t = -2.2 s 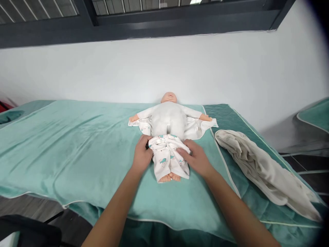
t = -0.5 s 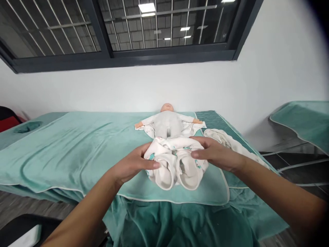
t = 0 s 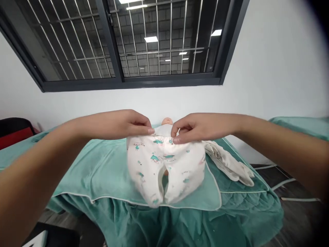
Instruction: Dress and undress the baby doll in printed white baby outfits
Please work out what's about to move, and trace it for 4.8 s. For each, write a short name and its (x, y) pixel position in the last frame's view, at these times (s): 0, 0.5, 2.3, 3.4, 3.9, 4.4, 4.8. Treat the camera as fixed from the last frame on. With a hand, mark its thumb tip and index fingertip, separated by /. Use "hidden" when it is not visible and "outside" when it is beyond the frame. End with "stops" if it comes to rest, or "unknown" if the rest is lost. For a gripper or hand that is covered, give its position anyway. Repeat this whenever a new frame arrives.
baby doll: (166, 128) (166, 128) (122, 134) stops
white baby pants with teal print: (166, 167) (154, 146) (149, 165) (170, 148) (175, 146) (147, 165) (51, 239)
white baby top: (187, 142) (187, 142) (187, 142) (158, 168) (186, 169) (149, 188) (77, 229)
right hand: (174, 142)/(179, 145) (148, 116)/(160, 121) unknown

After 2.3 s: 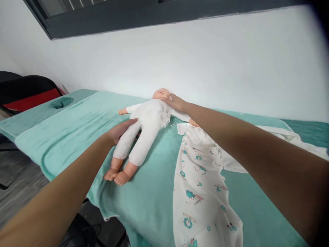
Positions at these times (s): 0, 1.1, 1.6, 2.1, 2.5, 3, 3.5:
white baby pants with teal print: (203, 192) hidden hidden (238, 243) outside outside outside
white baby top: (247, 152) (204, 182) (270, 209) (191, 221) outside hidden hidden
left hand: (138, 119)/(143, 128) (323, 187)/outside unknown

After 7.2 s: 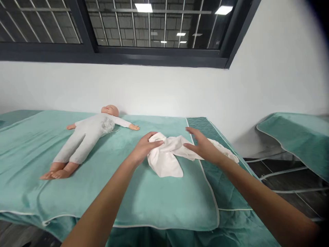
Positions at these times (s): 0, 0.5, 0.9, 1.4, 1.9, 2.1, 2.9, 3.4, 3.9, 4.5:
cream printed baby shirt: (169, 154) (167, 157) (169, 159) (170, 144) (162, 159) (164, 158) (163, 153) (163, 146) stops
left hand: (162, 141)/(161, 135) (146, 144)/(150, 141) (135, 134)/(146, 127) (131, 127)/(134, 126) (143, 137)/(144, 132) (153, 147)/(155, 145) (153, 138)/(145, 127) (156, 132)/(149, 123) (156, 133)/(150, 126) (156, 131)/(150, 126)
right hand: (186, 144)/(186, 129) (164, 144)/(170, 144) (185, 127)/(184, 125) (204, 128)/(197, 128) (175, 141)/(171, 132) (164, 147)/(160, 145) (166, 140)/(172, 129) (166, 133)/(172, 125) (166, 133)/(172, 127) (165, 134)/(172, 129)

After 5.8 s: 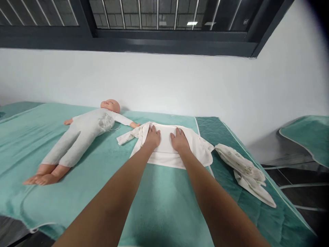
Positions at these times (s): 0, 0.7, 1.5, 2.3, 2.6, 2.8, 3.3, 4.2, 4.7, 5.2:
cream printed baby shirt: (167, 145) (166, 146) (165, 147) (176, 147) (179, 151) (183, 150) (183, 150) (176, 148) (168, 145) (168, 146)
left hand: (159, 131)/(153, 126) (128, 144)/(129, 134) (117, 138)/(122, 132) (124, 139)/(128, 139) (133, 148)/(136, 145) (151, 161)/(148, 153) (150, 156)/(152, 158) (130, 153)/(132, 146) (148, 155)/(149, 159) (147, 156)/(148, 159)
right hand: (173, 133)/(178, 128) (173, 133)/(178, 128) (173, 135)/(176, 129) (140, 134)/(145, 129) (151, 132)/(149, 128) (157, 130)/(154, 127) (163, 131)/(163, 128) (146, 134)/(147, 128) (174, 153)/(177, 159) (182, 156)/(185, 161)

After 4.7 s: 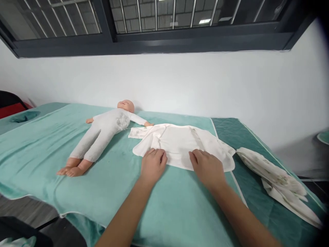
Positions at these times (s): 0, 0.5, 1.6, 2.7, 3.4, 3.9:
baby doll: (111, 123) (111, 123) (111, 123) (155, 123) (184, 139) (182, 144)
cream printed baby shirt: (181, 145) (181, 146) (208, 157) (208, 157) (208, 157) (161, 153)
left hand: (163, 154)/(164, 158) (162, 155)/(163, 158) (80, 134)/(80, 131) (140, 129)/(144, 124) (167, 141)/(171, 146) (149, 139)/(152, 135)
right hand: (191, 154)/(194, 160) (199, 158)/(202, 163) (131, 124)/(136, 117) (162, 99)/(172, 97) (190, 118)/(196, 114) (156, 132)/(154, 125)

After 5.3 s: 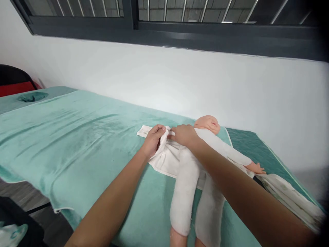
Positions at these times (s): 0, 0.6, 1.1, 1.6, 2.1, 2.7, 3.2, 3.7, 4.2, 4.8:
baby doll: (202, 152) (201, 150) (206, 153) (224, 151) (224, 151) (224, 151) (224, 151) (224, 151) (224, 151) (207, 145)
cream printed baby shirt: (166, 155) (167, 155) (169, 152) (168, 147) (172, 142) (180, 136) (184, 141) (186, 154) stops
left hand: (165, 128)/(163, 130) (179, 139)/(177, 139) (179, 139)/(177, 139) (172, 130)/(170, 132) (189, 117)/(186, 120) (218, 170)/(224, 163) (192, 164)/(192, 164) (204, 140)/(204, 135) (233, 143)/(235, 138) (220, 144)/(225, 140)
right hand: (167, 136)/(173, 135) (178, 134)/(177, 130) (185, 127)/(184, 123) (228, 147)/(222, 144) (218, 146)/(214, 137) unknown

